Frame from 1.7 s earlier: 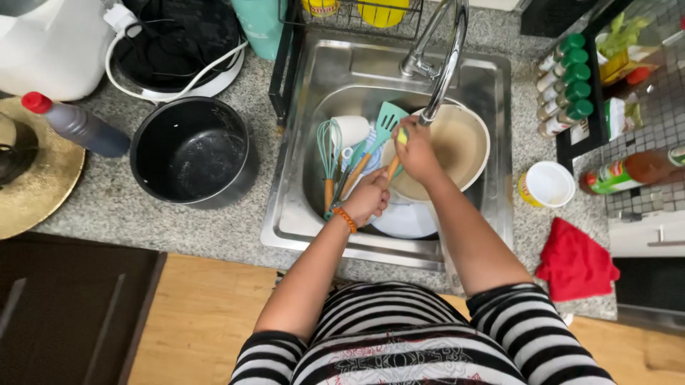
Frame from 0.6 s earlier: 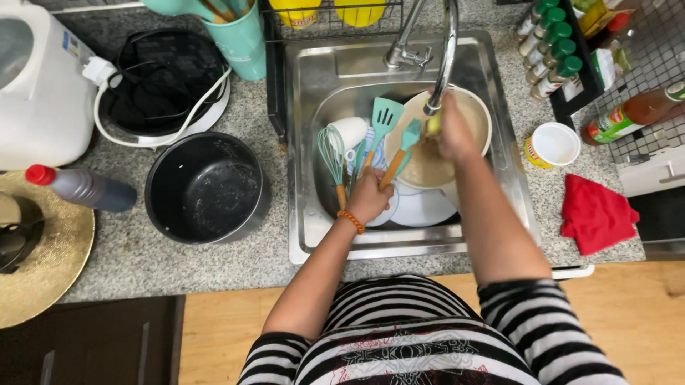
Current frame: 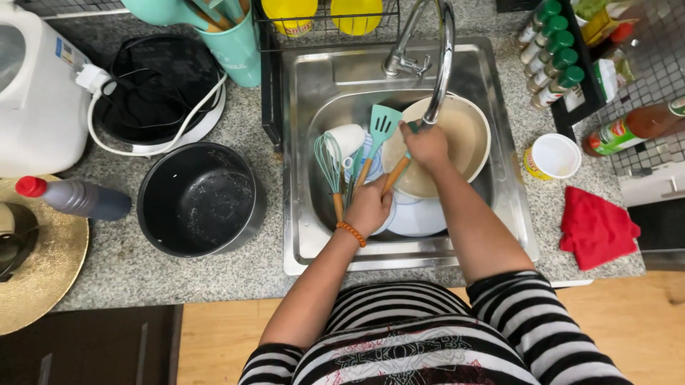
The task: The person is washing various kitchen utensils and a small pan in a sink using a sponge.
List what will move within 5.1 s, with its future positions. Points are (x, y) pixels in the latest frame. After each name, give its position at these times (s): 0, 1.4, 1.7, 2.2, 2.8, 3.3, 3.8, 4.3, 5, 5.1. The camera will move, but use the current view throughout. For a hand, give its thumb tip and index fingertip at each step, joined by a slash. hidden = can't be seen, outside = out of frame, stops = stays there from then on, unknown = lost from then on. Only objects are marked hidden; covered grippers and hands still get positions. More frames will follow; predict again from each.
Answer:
teal silicone brush with wooden handle: (398, 169) (402, 165) (397, 156) (403, 156) (397, 152) (410, 166) (410, 161) (388, 153) (389, 164) (389, 163)
yellow and green sponge: (414, 126) hidden (414, 140) (413, 138) (412, 136) (421, 144) (429, 150) (407, 140) stops
left hand: (389, 191)/(393, 179) (391, 179)/(391, 193) (387, 165)/(392, 187) (402, 175)/(400, 181) (388, 166)/(400, 158) (403, 168)/(410, 169) (394, 179)/(403, 171) (379, 167)/(384, 164) (382, 167)/(391, 171) (381, 168)/(390, 171)
right hand: (400, 125)/(410, 133) (421, 128)/(418, 135) (422, 122)/(409, 121) (415, 121)/(406, 139) (406, 141)/(418, 123) (400, 146)/(404, 150) (443, 119)/(429, 128) (422, 123)/(407, 116) (418, 119)/(409, 118) (419, 118)/(410, 116)

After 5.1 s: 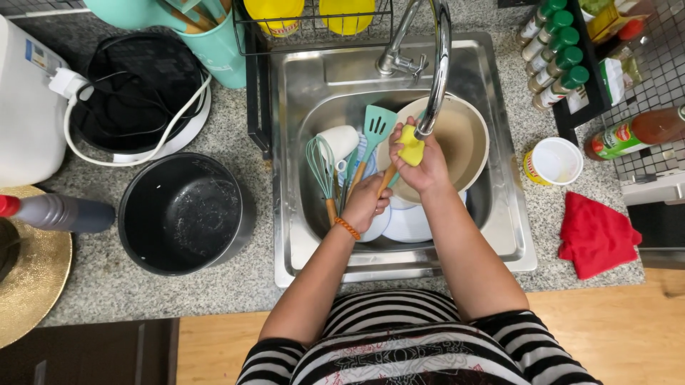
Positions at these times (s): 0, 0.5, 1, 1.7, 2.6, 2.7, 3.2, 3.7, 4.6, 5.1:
teal silicone brush with wooden handle: (390, 169) (390, 170) (409, 147) (393, 157) (391, 168) (392, 167) (409, 146) (406, 166) (393, 155) (416, 145)
yellow and green sponge: (411, 145) (416, 153) (392, 166) (415, 136) (416, 145) (415, 146) (385, 185) (395, 172) (414, 146) (416, 150)
left hand: (381, 174)/(391, 177) (381, 174)/(387, 182) (380, 179)/(389, 184) (385, 180)/(392, 183) (379, 174)/(393, 179) (380, 173)/(392, 177) (382, 175)/(389, 181) (385, 177)/(407, 180) (379, 167)/(391, 175) (390, 176)/(399, 185)
right hand: (420, 122)/(411, 121) (420, 120)/(418, 138) (381, 155)/(382, 165) (437, 119)/(421, 114) (426, 130)/(414, 119) (428, 127)/(414, 122) (386, 158)/(382, 168) (405, 123)/(405, 137) (436, 121)/(420, 118) (388, 162)/(389, 173)

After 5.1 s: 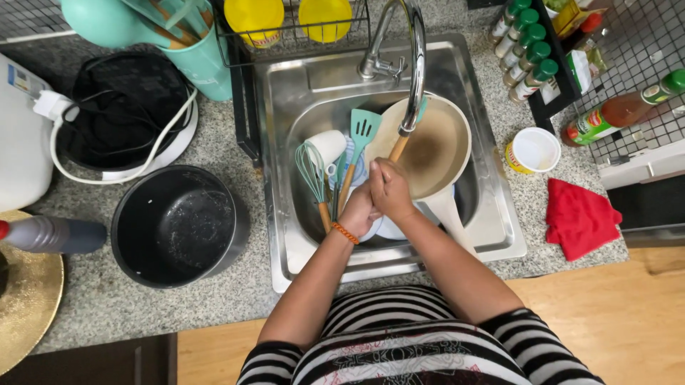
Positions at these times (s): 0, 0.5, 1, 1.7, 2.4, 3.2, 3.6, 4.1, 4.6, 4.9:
teal silicone brush with wooden handle: (399, 147) (394, 154) (417, 134) (376, 153) (361, 130) (361, 132) (370, 145) (380, 166) stops
yellow and green sponge: (399, 151) (401, 154) (403, 157) (400, 159) (397, 162) (398, 167) (398, 169) (398, 147) (400, 143) (392, 134)
left hand: (377, 178)/(385, 186) (370, 176)/(390, 182) (379, 163)/(374, 166) (370, 143)/(379, 142) (372, 133)/(379, 132) (384, 140)/(389, 151) (376, 161)/(373, 149) (376, 171)/(384, 161) (373, 174)/(382, 168) (371, 173)/(381, 171)
right hand: (373, 164)/(374, 175) (412, 123)/(409, 126) (401, 138)/(403, 133) (379, 135)/(372, 157) (379, 164)/(393, 159) (405, 144)/(398, 159) (399, 148)/(398, 149) (408, 133)/(392, 122) (407, 122)/(394, 122) (413, 118)/(395, 110)

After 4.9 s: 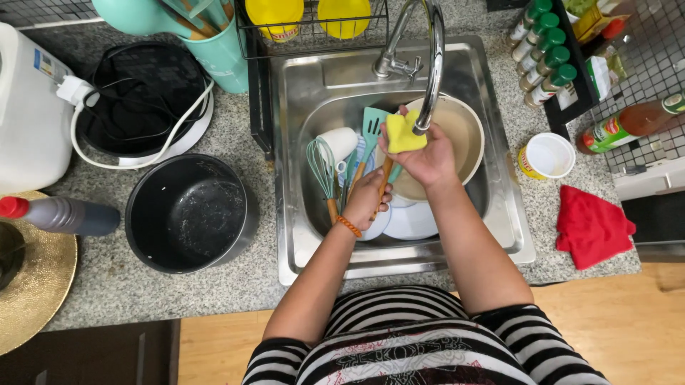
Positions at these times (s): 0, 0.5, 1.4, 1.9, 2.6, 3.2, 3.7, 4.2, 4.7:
teal silicone brush with wooden handle: (387, 166) (401, 163) (383, 173) (383, 175) (384, 175) (394, 181) (403, 169) (453, 174) (530, 154)
yellow and green sponge: (405, 133) (390, 185) (410, 137) (410, 152) (391, 171) (424, 156) (449, 144) (453, 167) (506, 160)
left hand: (381, 171)/(391, 169) (385, 171)/(396, 180) (382, 190)/(376, 182) (385, 192)/(374, 183) (384, 188)/(388, 185) (391, 198)/(392, 201) (398, 188)/(396, 190) (455, 185)/(453, 195) (531, 174)/(531, 175)
right hand: (427, 117)/(409, 109) (383, 176)/(381, 170) (425, 106)/(414, 119) (419, 131)/(413, 131) (404, 143)/(391, 156) (396, 137)/(399, 147) (477, 119)/(463, 129) (463, 172)/(493, 149) (550, 166)/(562, 156)

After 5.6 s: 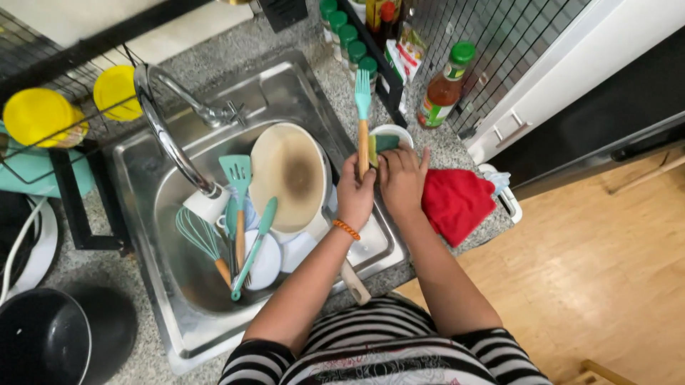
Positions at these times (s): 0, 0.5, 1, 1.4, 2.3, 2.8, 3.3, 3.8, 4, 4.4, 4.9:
teal silicone brush with wooden handle: (363, 137) (298, 173) (243, 233) (242, 242) (246, 233) (238, 238) (224, 241) (222, 211) (224, 213) (230, 210) (218, 215)
left hand: (372, 169)/(364, 155) (313, 196)/(315, 189) (228, 228)/(232, 212) (232, 193)/(234, 190) (226, 185)/(230, 185) (203, 191)/(213, 182) (182, 191)/(208, 189) (210, 194)/(216, 195) (211, 204)/(219, 200) (220, 205)/(227, 195) (212, 208)/(227, 198)
right hand: (381, 160)/(384, 153) (314, 190)/(309, 179) (249, 240)/(247, 235) (243, 253)/(244, 243) (249, 245)/(245, 235) (225, 223)/(221, 212) (210, 214)/(206, 222) (215, 198)/(213, 204) (224, 194)/(221, 208) (230, 194)/(225, 206) (219, 195)/(222, 222)

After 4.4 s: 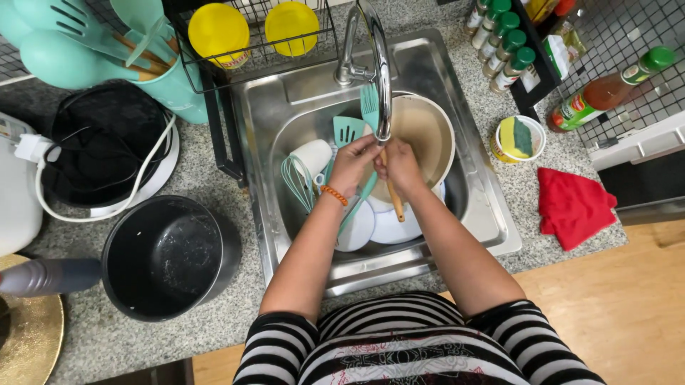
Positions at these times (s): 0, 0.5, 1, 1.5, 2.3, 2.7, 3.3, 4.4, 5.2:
teal silicone brush with wooden handle: (383, 155) (376, 157) (368, 151) (365, 133) (355, 120) (356, 113) (335, 125) (365, 125) (378, 152)
left hand: (380, 148)/(384, 140) (378, 147)/(389, 142) (371, 142)/(374, 142) (371, 141)/(372, 139) (371, 141)/(368, 139) (371, 147)/(374, 139) (369, 141)/(358, 143) (372, 144)/(368, 139) (372, 134)/(367, 139)
right hand: (386, 140)/(378, 151) (382, 138)/(376, 164) (376, 138)/(368, 162) (381, 141)/(373, 162) (383, 139)/(375, 162) (385, 136)/(377, 159) (380, 139)/(376, 155) (392, 151)/(385, 162) (384, 168)/(380, 165)

